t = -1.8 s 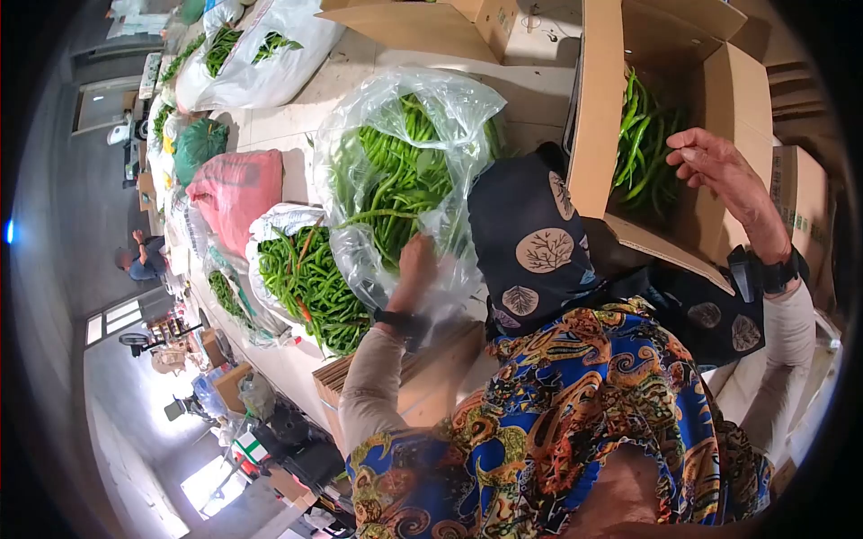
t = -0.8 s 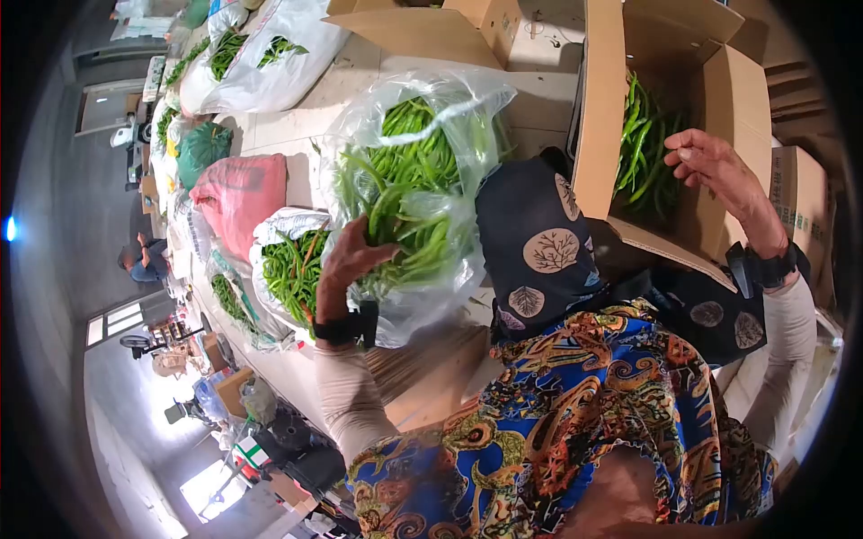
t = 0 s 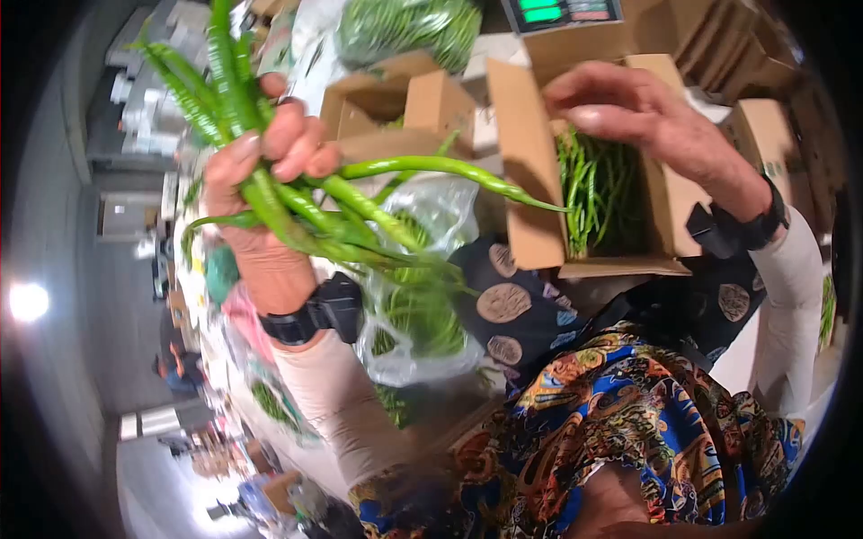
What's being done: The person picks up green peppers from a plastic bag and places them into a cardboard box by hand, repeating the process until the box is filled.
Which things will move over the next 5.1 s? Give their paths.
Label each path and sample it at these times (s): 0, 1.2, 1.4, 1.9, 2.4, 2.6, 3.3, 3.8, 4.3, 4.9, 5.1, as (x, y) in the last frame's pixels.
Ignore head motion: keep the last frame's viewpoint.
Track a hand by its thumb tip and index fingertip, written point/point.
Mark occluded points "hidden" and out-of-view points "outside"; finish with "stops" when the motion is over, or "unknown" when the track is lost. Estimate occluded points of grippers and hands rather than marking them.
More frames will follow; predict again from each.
bunch of green peppers: (280, 168) (649, 102) (665, 89) (674, 86) (678, 81) (676, 80) (720, 114) (728, 112) (689, 89) (611, 78) (615, 103)
long green pepper: hidden hidden (633, 105) (636, 125) (629, 124) (631, 131) (576, 170) hidden hidden hidden hidden
left hand: (243, 149)/(280, 80) (583, 45)/(616, 76) (643, 104)/(624, 86) (638, 99)/(629, 96) (615, 80)/(611, 87) (614, 79)/(616, 89) (560, 93)/(559, 103) (598, 181)/(587, 170) (634, 148)/(622, 151) (628, 102)/(626, 90) (613, 101)/(617, 88)
right hand: (582, 127)/(557, 101) (639, 94)/(617, 86) (647, 81)/(630, 68) (653, 85)/(644, 74) (652, 83)/(652, 64) (646, 84)/(643, 65) (696, 86)/(693, 84) (715, 85)/(710, 74) (682, 121)/(659, 92) (625, 152)/(640, 84) (630, 132)/(619, 101)

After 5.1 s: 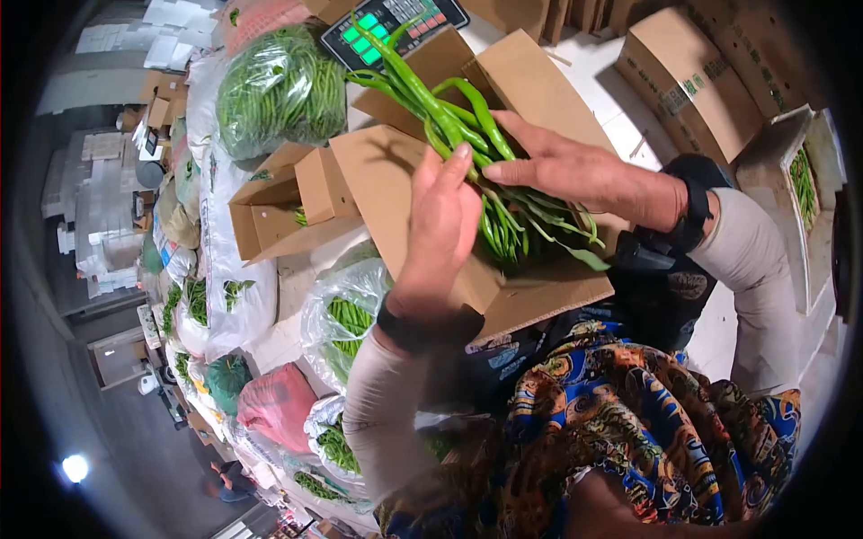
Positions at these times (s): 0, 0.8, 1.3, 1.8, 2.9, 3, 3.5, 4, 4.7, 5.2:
bunch of green peppers: (469, 141) (501, 134) (542, 66) (563, 43) (519, 104) (505, 108) (535, 115) (519, 140) (522, 123) (503, 148)
left hand: (464, 144)/(468, 118) (509, 143)/(473, 100) (523, 166)/(522, 190) (578, 170)/(593, 179) (518, 126)/(492, 109) (514, 116)/(491, 111) (434, 156)/(426, 155) (477, 184)/(464, 178) (435, 150)/(434, 156) (453, 146)/(463, 143)
right hand: (491, 175)/(476, 132) (476, 127)/(454, 125) (529, 26)/(505, 38) outside/(553, 4) (507, 160)/(493, 115) (501, 177)/(497, 119) (508, 134)/(506, 135) (507, 159)/(497, 160) (503, 134)/(495, 141) (494, 169)/(487, 174)

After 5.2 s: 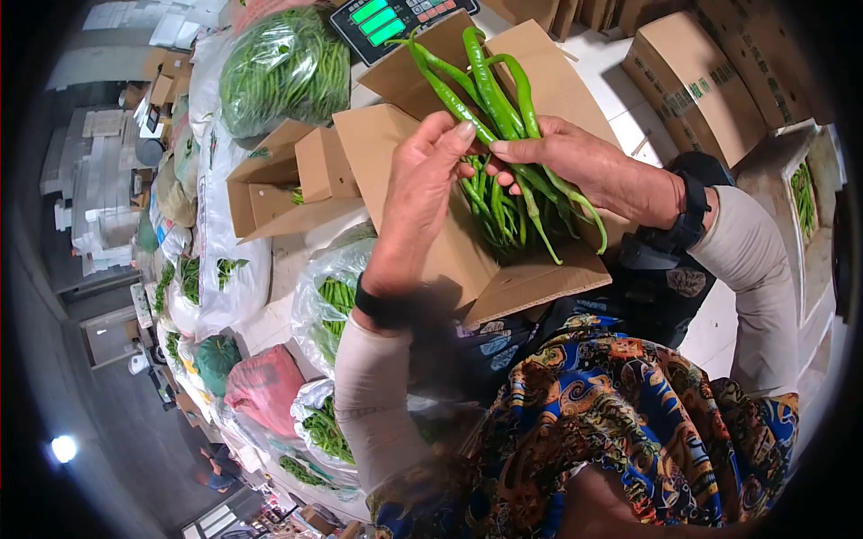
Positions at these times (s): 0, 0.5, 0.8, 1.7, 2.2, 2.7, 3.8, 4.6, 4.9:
bunch of green peppers: (507, 128) (548, 85) (538, 99) (521, 127) (503, 146) (519, 129) (543, 108) (501, 131) (523, 150)
long green pepper: (475, 124) (443, 162) (446, 178) hidden hidden hidden hidden hidden hidden
long green pepper: hidden hidden hidden hidden (469, 144) (479, 184) hidden hidden hidden
left hand: (458, 122)/(468, 121) (404, 129)/(411, 131) (429, 142)/(426, 149) (472, 148)/(463, 152) (459, 129)/(467, 139) (476, 169)/(472, 167) (474, 153)/(462, 152) (472, 148)/(455, 124) (465, 148)/(469, 136)
right hand: (497, 147)/(490, 153) (527, 96)/(517, 92) (522, 108)/(511, 107) (507, 145)/(493, 138) (494, 176)/(483, 164) (509, 162)/(494, 148) (514, 125)/(516, 134) (508, 150)/(511, 163) (514, 134)/(504, 147)

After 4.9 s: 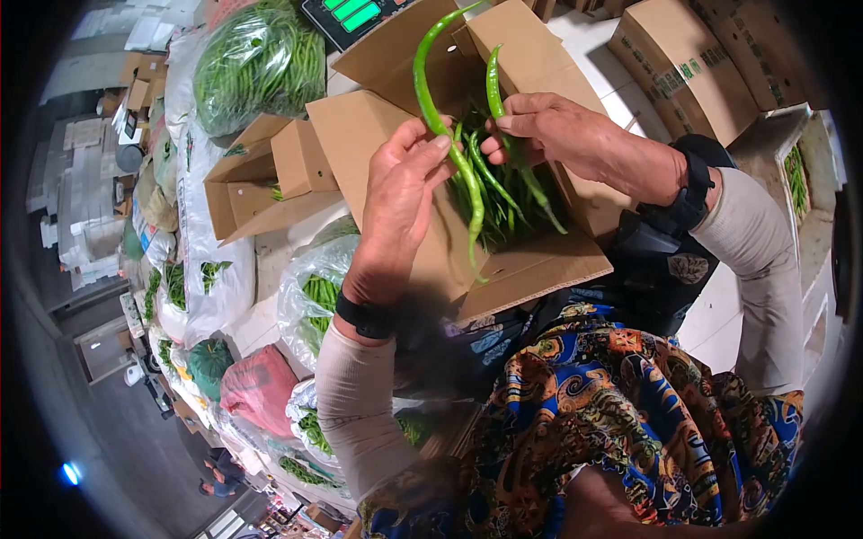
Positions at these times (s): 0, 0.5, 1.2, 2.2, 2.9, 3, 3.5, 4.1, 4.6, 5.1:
clear plastic bag of peppers: (318, 294) (318, 294) (318, 294) (318, 294) (333, 339) (334, 336) (345, 323) (347, 317) (349, 315) (342, 318)
long green pepper: (448, 141) (492, 183) stops
left hand: (446, 135)/(450, 121) (457, 174)/(442, 158) (317, 357)/(321, 348) (367, 374)/(369, 374) (327, 331)/(328, 329) (326, 325)/(326, 322) (331, 295)/(317, 297) (331, 277)/(312, 270) (337, 274)/(321, 264) (331, 278)/(316, 265)
right hand: (499, 118)/(489, 132) (500, 140)/(504, 126) (486, 183)/(488, 183) (486, 179)/(487, 178) (485, 177)/(487, 177) (486, 176)/(488, 177) (482, 177)/(488, 176) (493, 174)/(493, 173) (484, 179)/(481, 178) (481, 180)/(481, 178)

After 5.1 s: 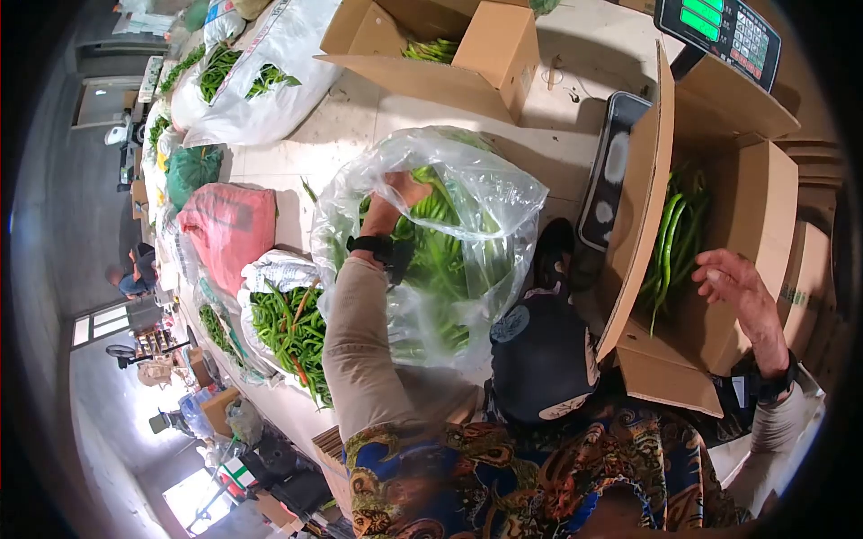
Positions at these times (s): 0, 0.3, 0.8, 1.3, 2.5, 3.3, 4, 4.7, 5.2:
bunch of green peppers: hidden hidden (400, 209) (350, 271) hidden (807, 370) (788, 360) (781, 346) (780, 334)
clear plastic bag of peppers: (426, 243) (429, 245) (424, 251) (611, 267) stops
long green pepper: hidden hidden hidden hidden hidden (808, 359) (781, 303) hidden hidden
long green pepper: hidden hidden hidden hidden hidden hidden hidden (780, 336) (774, 288)
left hand: (431, 185)/(420, 159) (425, 192)/(411, 178) (417, 224)/(409, 190) (361, 273)/(344, 242) (765, 456)/(776, 459) (796, 373)/(814, 340) (793, 293)/(792, 273) (785, 286)/(773, 253) (794, 269)/(786, 254)

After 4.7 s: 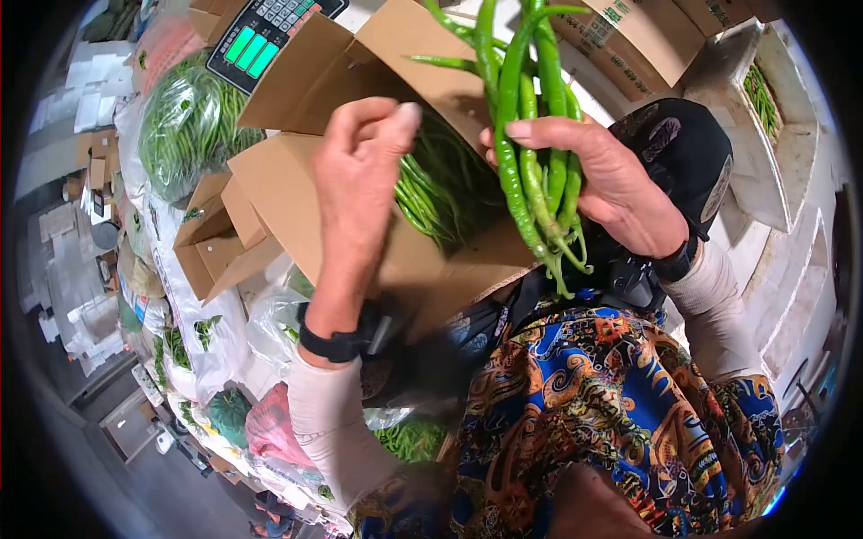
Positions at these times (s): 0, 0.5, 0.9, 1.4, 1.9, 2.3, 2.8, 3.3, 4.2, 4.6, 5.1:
bunch of green peppers: (533, 132) (533, 117) (534, 120) (521, 120) (506, 129) (514, 127) (532, 114) (451, 126) (510, 110) (458, 119) (491, 133)
long green pepper: (510, 135) (396, 154) (363, 182) hidden hidden hidden hidden hidden hidden hidden hidden
long green pepper: hidden hidden hidden hidden (447, 142) (412, 134) (366, 187) hidden hidden hidden hidden
left hand: (423, 116)/(399, 113) (380, 111)/(370, 116) (335, 135)/(334, 137) (402, 136)/(384, 124) (441, 181)/(436, 155) (385, 185)/(377, 172) (376, 205)/(360, 183) (445, 130)/(426, 124) (404, 180)/(387, 163) (468, 171)/(446, 136) (374, 170)/(391, 138)
right hand: (518, 129)/(495, 119) (517, 120)/(487, 109) (532, 112)/(489, 98) (506, 133)/(470, 90) (496, 153)/(458, 104) (504, 131)/(475, 91) (515, 104)/(493, 80) (455, 177)/(445, 82) (492, 125)/(471, 77) (470, 133)/(435, 86) (475, 141)/(462, 78)

